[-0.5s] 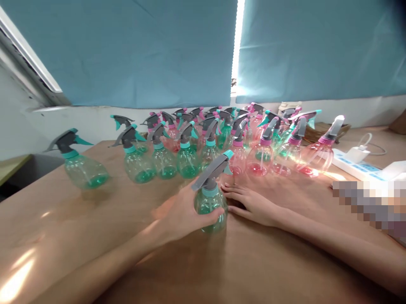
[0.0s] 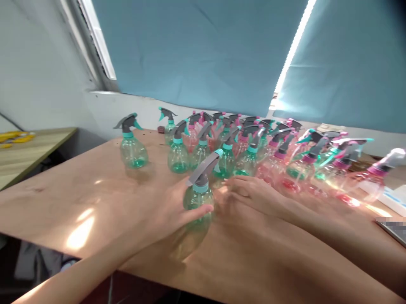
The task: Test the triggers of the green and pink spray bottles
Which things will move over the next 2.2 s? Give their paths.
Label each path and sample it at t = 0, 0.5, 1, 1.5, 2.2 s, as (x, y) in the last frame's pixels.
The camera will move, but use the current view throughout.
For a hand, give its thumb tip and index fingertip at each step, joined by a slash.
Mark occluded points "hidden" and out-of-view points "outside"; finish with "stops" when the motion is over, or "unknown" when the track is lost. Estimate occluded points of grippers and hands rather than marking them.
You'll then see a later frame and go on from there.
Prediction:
green spray bottle: (199, 198) (145, 166) (155, 157) (155, 153) (156, 148)
left hand: (212, 206)/(207, 182) (154, 163)/(147, 158) (162, 154)/(155, 150) (163, 149)/(156, 145) (157, 155)/(147, 142)
right hand: (229, 192)/(223, 192) (176, 157)/(182, 146) (169, 155)/(185, 139) (167, 149)/(184, 138) (167, 152)/(180, 144)

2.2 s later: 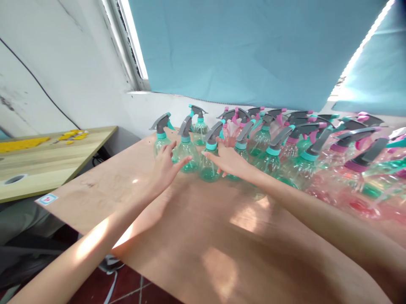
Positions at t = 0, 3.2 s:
green spray bottle: (210, 158) (341, 218)
left hand: (191, 156)/(180, 141) (357, 201)/(362, 193)
right hand: (202, 153)/(213, 143) (327, 222)/(308, 208)

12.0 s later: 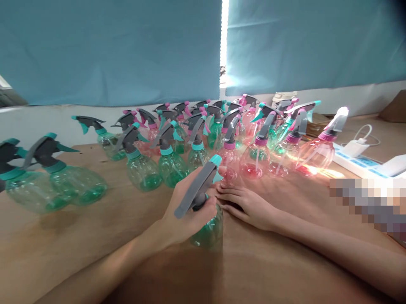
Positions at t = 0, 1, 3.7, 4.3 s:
left hand: (216, 199)/(223, 180) (212, 196)/(212, 194) (214, 193)/(216, 189) (223, 195)/(219, 175)

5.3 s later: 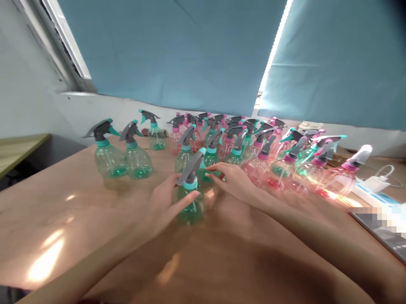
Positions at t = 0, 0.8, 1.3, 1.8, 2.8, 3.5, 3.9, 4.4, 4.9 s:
green spray bottle: (190, 198) (160, 165) (160, 160) (162, 155) stops
green spray bottle: (185, 157) (186, 161) (185, 161) (185, 167) (255, 210) (249, 195) stops
left hand: (196, 191)/(192, 180) (162, 157)/(160, 151) (164, 154)/(160, 147) (156, 178)/(149, 163) (279, 184)/(275, 167) (264, 176)/(270, 161) (260, 179)/(266, 164) (261, 182)/(264, 166) (262, 184)/(266, 172)
right hand: (210, 174)/(206, 172) (180, 157)/(191, 143) (179, 150)/(185, 149) (180, 158)/(185, 155) (263, 219)/(258, 200) (261, 202)/(252, 196) (263, 203)/(252, 194) stops

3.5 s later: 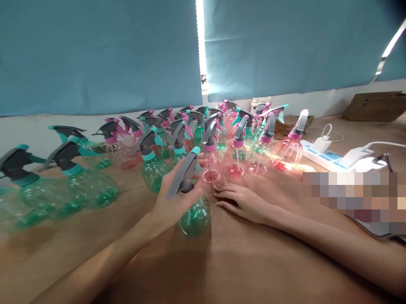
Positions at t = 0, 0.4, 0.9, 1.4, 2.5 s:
green spray bottle: (192, 207) (191, 199) (191, 197) (188, 196) (185, 195)
left hand: (202, 180)/(206, 160) (200, 185)/(205, 163) (200, 188)/(204, 166) (200, 191)/(206, 174) (197, 191)/(207, 169)

